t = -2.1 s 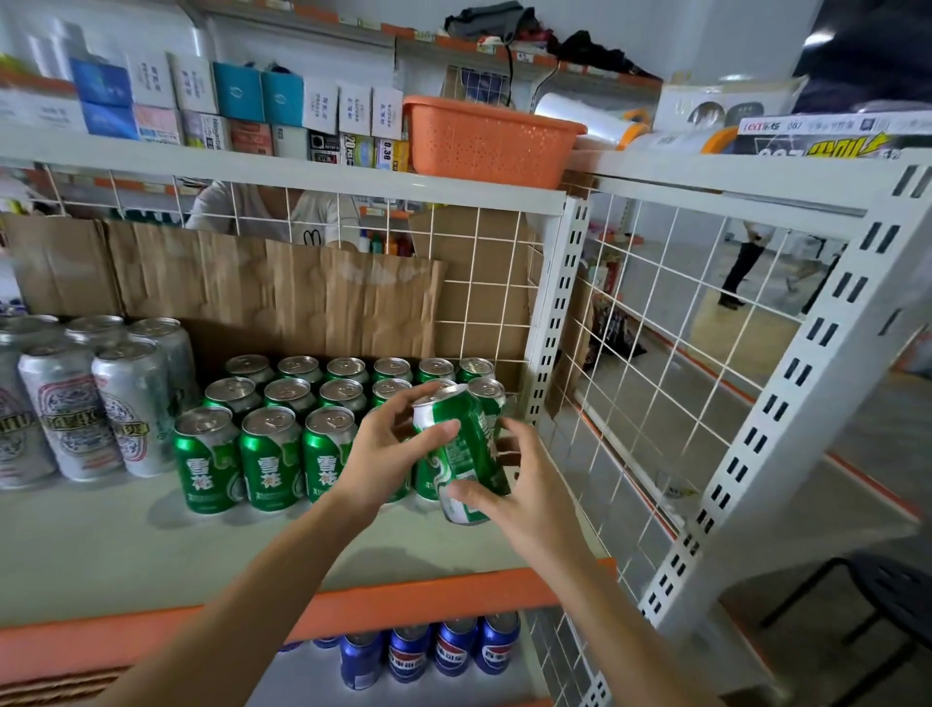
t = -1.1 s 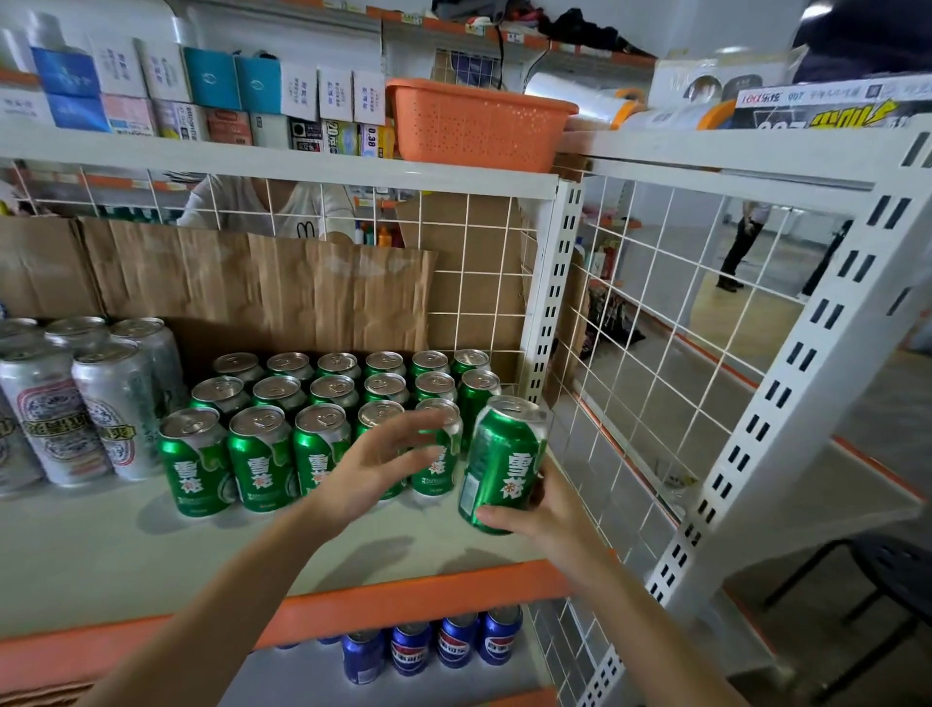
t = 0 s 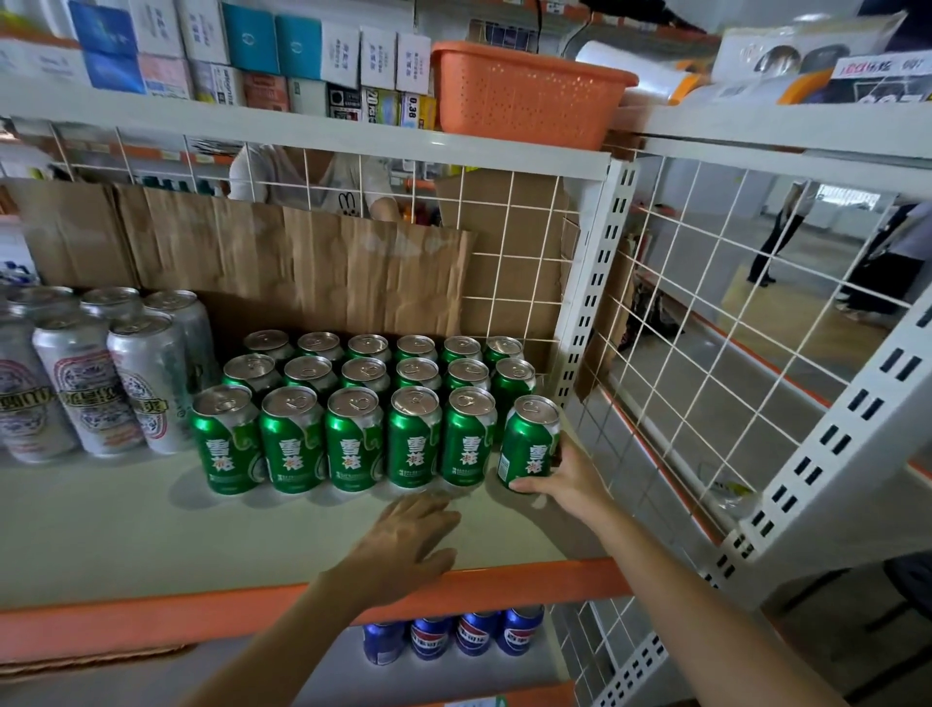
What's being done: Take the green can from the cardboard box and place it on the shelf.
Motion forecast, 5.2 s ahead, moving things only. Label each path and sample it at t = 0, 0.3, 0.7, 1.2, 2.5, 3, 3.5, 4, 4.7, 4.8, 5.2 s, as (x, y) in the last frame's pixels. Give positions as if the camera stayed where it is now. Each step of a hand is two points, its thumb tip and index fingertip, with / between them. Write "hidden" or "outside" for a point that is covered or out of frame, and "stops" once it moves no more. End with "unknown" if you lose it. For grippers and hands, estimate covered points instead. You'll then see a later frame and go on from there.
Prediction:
left hand: (454, 551)/(464, 503) (454, 550)/(462, 505) (454, 549)/(462, 502) (453, 548)/(462, 504) (363, 583)/(356, 517) outside outside outside outside outside outside
right hand: (505, 489)/(530, 435) (501, 478)/(528, 433) (499, 474)/(525, 430) (498, 475)/(523, 433) (471, 552)/(498, 487) outside/(459, 642) outside outside outside outside outside

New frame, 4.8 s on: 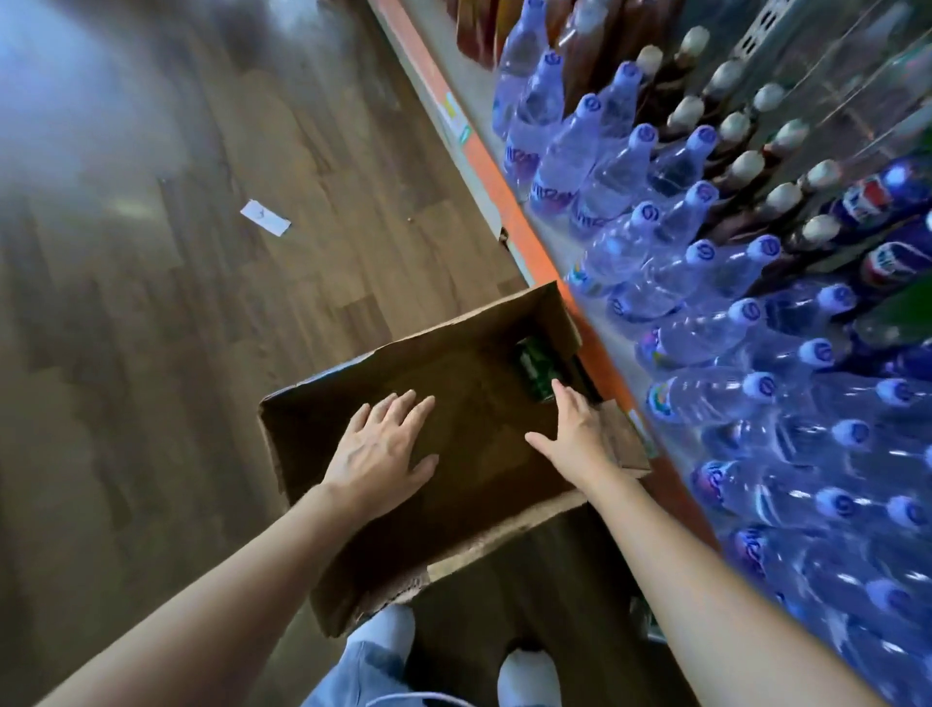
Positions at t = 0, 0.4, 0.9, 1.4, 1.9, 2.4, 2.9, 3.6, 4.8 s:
green beer can: (537, 367) (537, 367) (531, 359) (517, 409) (527, 376) hidden hidden hidden hidden
left hand: (443, 446)/(434, 382) (452, 428)/(444, 387) (457, 423)/(455, 378) (461, 424)/(452, 377) (455, 399)/(443, 313) unknown
right hand: (529, 429)/(557, 375) (534, 397)/(549, 357) (541, 379)/(547, 344) (505, 431)/(538, 389) (503, 411)/(558, 327) unknown

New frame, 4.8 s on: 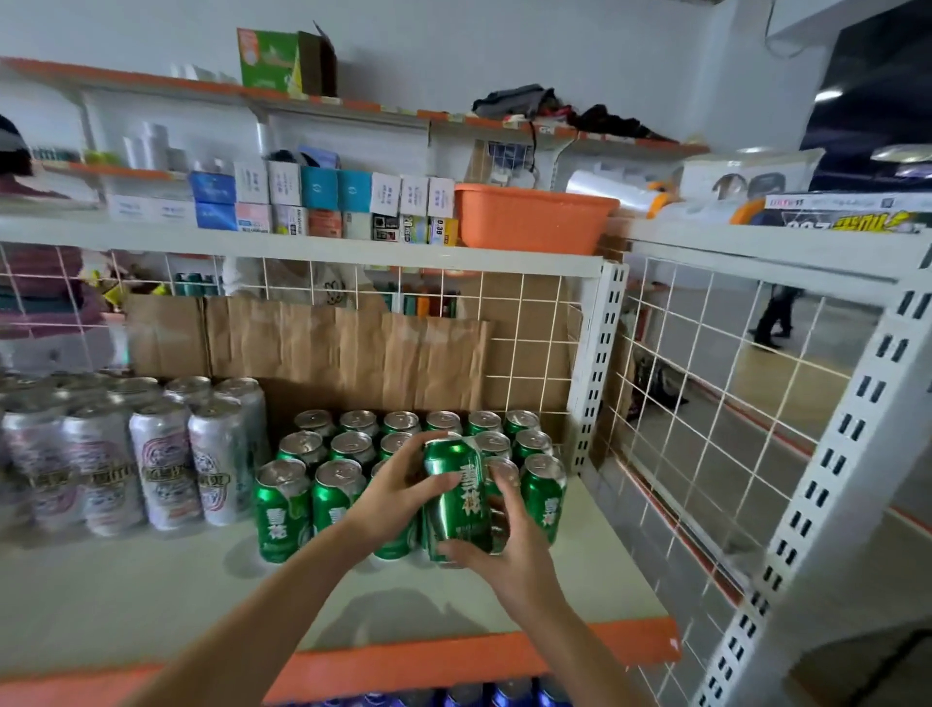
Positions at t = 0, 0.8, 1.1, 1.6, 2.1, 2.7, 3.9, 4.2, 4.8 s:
green beer can: (456, 499) (456, 507) (438, 514) (327, 547) (254, 573) (252, 571) (264, 555) stops
left hand: (467, 481)/(456, 446) (451, 472)/(457, 426) (455, 474)/(458, 443) (344, 518)/(349, 475) (273, 577)/(278, 504) (263, 574)/(285, 496) (289, 542)/(286, 482) (297, 563)/(303, 482) (360, 620)/(368, 527)
right hand: (438, 545)/(481, 465) (443, 562)/(448, 517) (424, 577)/(438, 524) (375, 626)/(396, 536) (354, 623)/(370, 573) (355, 614)/(377, 589) (360, 625)/(374, 570) (356, 626)/(377, 569) (426, 642)/(445, 563)

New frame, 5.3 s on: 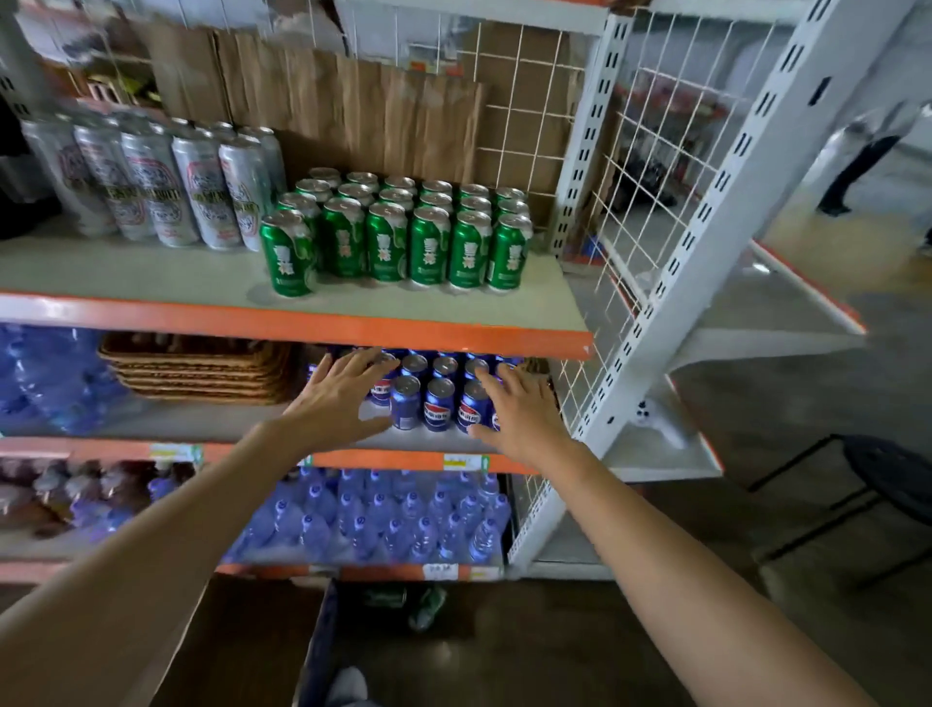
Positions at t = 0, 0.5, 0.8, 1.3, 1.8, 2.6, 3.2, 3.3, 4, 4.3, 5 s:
green beer can: (384, 596) (384, 596) (384, 596) (384, 596) (384, 596) (391, 598) (393, 601) (393, 601) (382, 625) (379, 612) (366, 432)
green beer can: (427, 608) (427, 608) (427, 608) (427, 608) (427, 608) (424, 618) (432, 621) (433, 622) (449, 629) (449, 619) (481, 442)
left hand: (392, 417)/(396, 352) (375, 487)/(380, 418) (344, 540)/(355, 473) (352, 603)/(356, 550) (381, 623)/(379, 587) (397, 617)/(394, 578) (397, 624)/(392, 582) (398, 623)/(390, 585) (387, 641)/(386, 607) (384, 629)/(388, 584) (363, 458)/(379, 398)
right hand: (468, 423)/(479, 362) (459, 493)/(474, 427) (436, 538)/(452, 473) (431, 614)/(445, 558) (443, 629)/(456, 587) (428, 633)/(418, 593) (428, 642)/(436, 603) (432, 645)/(436, 602) (442, 649)/(454, 609) (441, 644)/(453, 595) (473, 478)/(486, 404)

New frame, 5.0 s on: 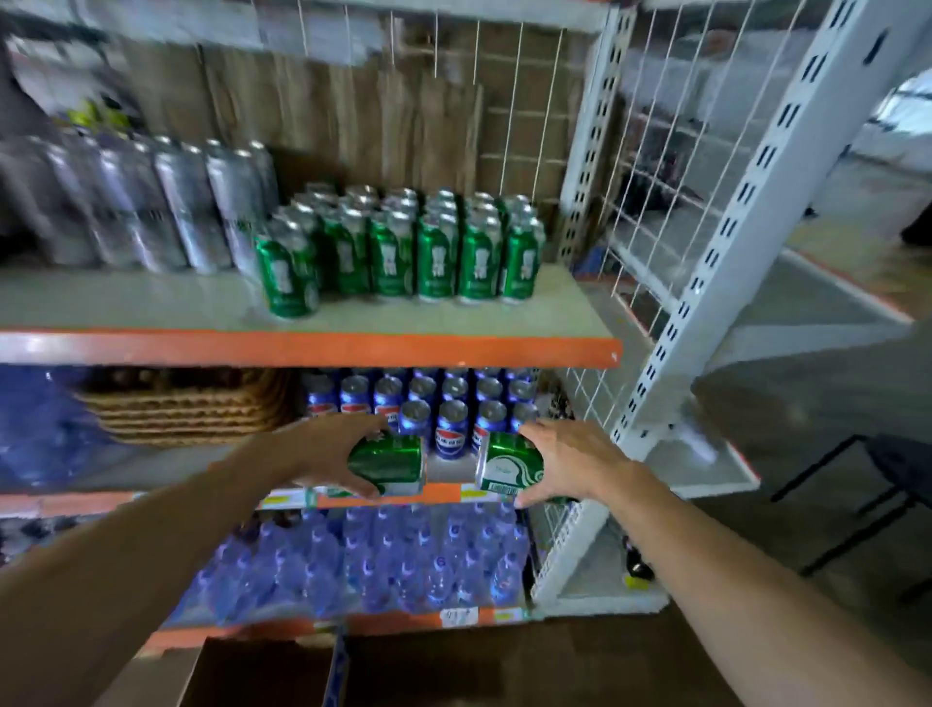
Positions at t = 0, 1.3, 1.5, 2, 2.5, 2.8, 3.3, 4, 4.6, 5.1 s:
green beer can: (382, 464) (410, 273) (413, 270) (425, 241) (447, 214) (455, 194) (452, 184) (457, 196) (447, 178) (438, 193)
green beer can: (514, 466) (535, 269) (531, 270) (504, 211) stops
left hand: (382, 494)/(393, 424) (421, 291)/(418, 243) (423, 288)/(422, 244) (433, 263)/(442, 211) (447, 238)/(459, 179) (431, 185)/(428, 145) (437, 172)/(434, 143) (431, 199)/(455, 135) (438, 130)/(439, 118) (436, 146)/(445, 123)
right hand: (509, 508)/(513, 424) (519, 333)/(511, 275) (517, 335)/(510, 281) (471, 278)/(478, 220) (447, 231)/(466, 199) (465, 216)/(477, 199) (462, 209)/(472, 193) (483, 171)/(454, 213) (460, 186)/(468, 189) (444, 228)/(452, 199)

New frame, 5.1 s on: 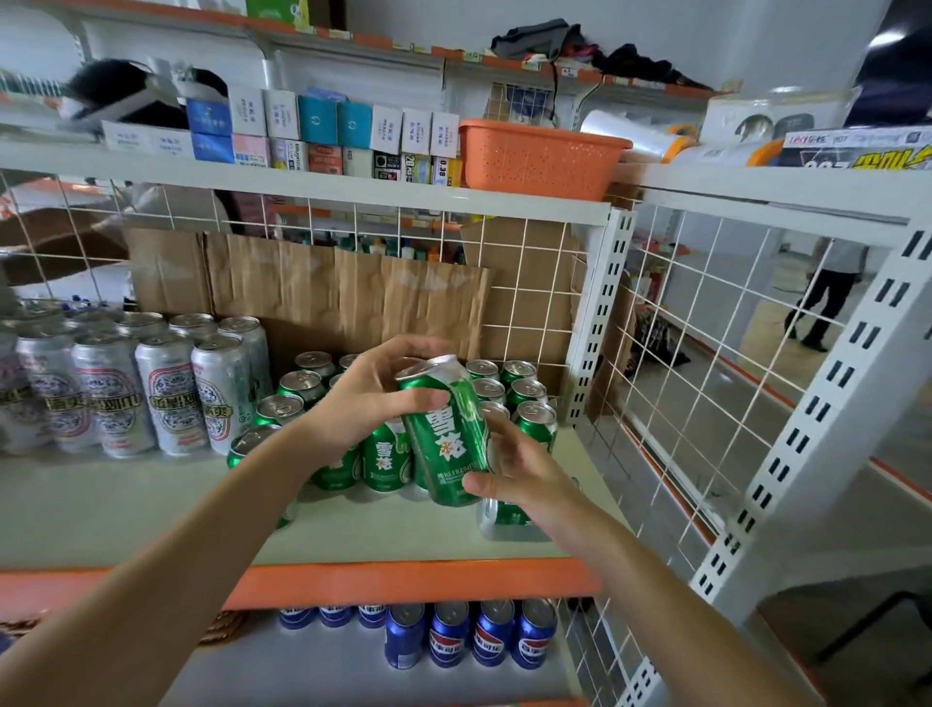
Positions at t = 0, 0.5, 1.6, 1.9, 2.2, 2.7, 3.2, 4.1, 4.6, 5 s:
green beer can: (444, 431) (456, 446) (339, 487) (325, 491) (317, 493) (319, 490) (323, 483) stops
green beer can: (517, 510) (517, 510) (517, 510) (517, 510) (517, 510) (517, 510) (517, 510) (517, 510) (529, 494) (532, 498)
left hand: (445, 405)/(454, 355) (467, 425)/(486, 358) (376, 466)/(369, 421) (355, 479)/(349, 425) (344, 482)/(342, 425) (335, 483)/(341, 425) (338, 476)/(341, 415) (440, 559)/(449, 505) (437, 557)/(445, 515) (439, 556)/(445, 516)
right hand: (451, 490)/(459, 423) (427, 521)/(447, 458) (393, 554)/(413, 499) (401, 557)/(412, 511) (400, 557)/(410, 515) (400, 559)/(409, 515) (402, 560)/(409, 515) (521, 504)/(535, 452) (548, 527)/(576, 462) (545, 536)/(561, 486)

